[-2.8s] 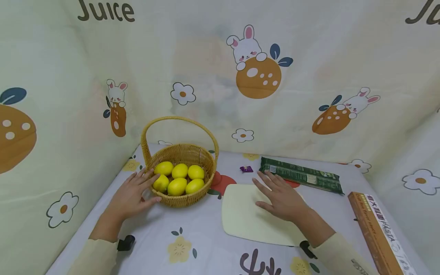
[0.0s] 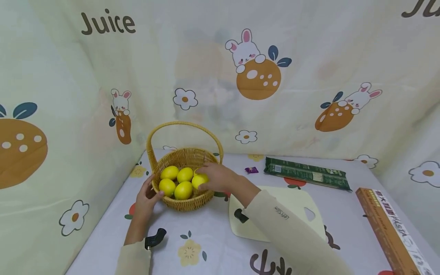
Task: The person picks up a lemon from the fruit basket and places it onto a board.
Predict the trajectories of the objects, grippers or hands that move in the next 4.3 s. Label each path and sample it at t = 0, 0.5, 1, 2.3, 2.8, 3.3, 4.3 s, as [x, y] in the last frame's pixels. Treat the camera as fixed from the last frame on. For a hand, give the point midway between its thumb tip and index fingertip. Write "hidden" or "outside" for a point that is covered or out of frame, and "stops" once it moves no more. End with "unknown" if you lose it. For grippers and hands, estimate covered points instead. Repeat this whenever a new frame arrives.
yellow lemon: [200, 181] [224, 181] [240, 185] [247, 189] [250, 188] [248, 184] [242, 186]
right hand: [205, 180] [227, 179] [244, 184] [252, 188] [255, 186] [252, 181] [246, 185]

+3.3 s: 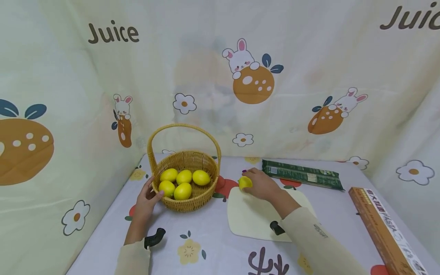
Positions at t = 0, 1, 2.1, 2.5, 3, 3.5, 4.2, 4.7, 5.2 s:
yellow lemon: [183, 191] [183, 191] [183, 191] [183, 191] [183, 191] [179, 193] [180, 193] [194, 184] [219, 181]
right hand: [249, 182] [244, 185] [221, 180] [209, 180] [199, 179] [185, 190] [188, 190] [201, 182] [224, 180]

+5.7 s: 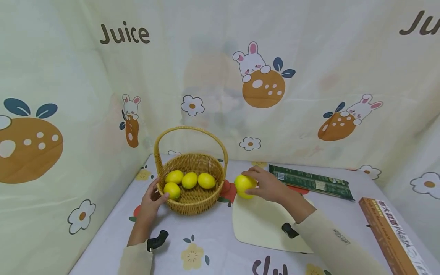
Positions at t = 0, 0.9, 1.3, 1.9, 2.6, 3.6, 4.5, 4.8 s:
yellow lemon: [245, 184] [271, 190] [274, 193] [275, 194] [273, 194] [278, 196] stops
right hand: [250, 182] [275, 188] [278, 192] [279, 193] [273, 191] [216, 185] [183, 185] [180, 189]

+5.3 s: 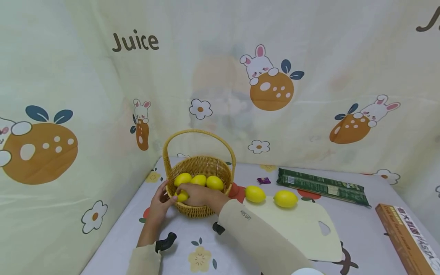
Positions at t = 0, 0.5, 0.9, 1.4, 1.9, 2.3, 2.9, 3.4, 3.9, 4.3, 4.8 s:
yellow lemon: [182, 196] [187, 197] [191, 198] [197, 194] [206, 189] [212, 188] [229, 189] [248, 190] [270, 190] [285, 189] [308, 193]
right hand: [188, 195] [193, 192] [201, 194] [206, 192] [215, 188] [220, 187] [236, 189] [254, 190] [275, 190] [290, 188] [311, 193]

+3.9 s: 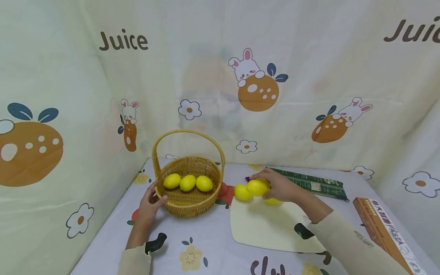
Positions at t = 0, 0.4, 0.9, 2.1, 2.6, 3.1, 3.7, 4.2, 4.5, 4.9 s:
yellow lemon: [258, 187] [272, 186] [293, 189] [302, 201] stops
right hand: [263, 187] [276, 185] [296, 189] [306, 201] [306, 200] [306, 199] [305, 198] [301, 196] [287, 195] [268, 197]

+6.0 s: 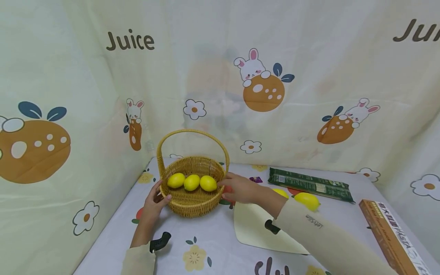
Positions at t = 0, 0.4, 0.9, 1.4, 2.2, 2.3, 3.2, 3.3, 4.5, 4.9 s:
yellow lemon: [208, 183] [208, 183] [207, 184] [204, 184] [204, 183] [204, 183] [202, 187] [201, 187] [215, 192] [223, 202]
right hand: [227, 190] [220, 187] [213, 186] [211, 183] [209, 184] [209, 183] [208, 181] [209, 181] [221, 189] [229, 200]

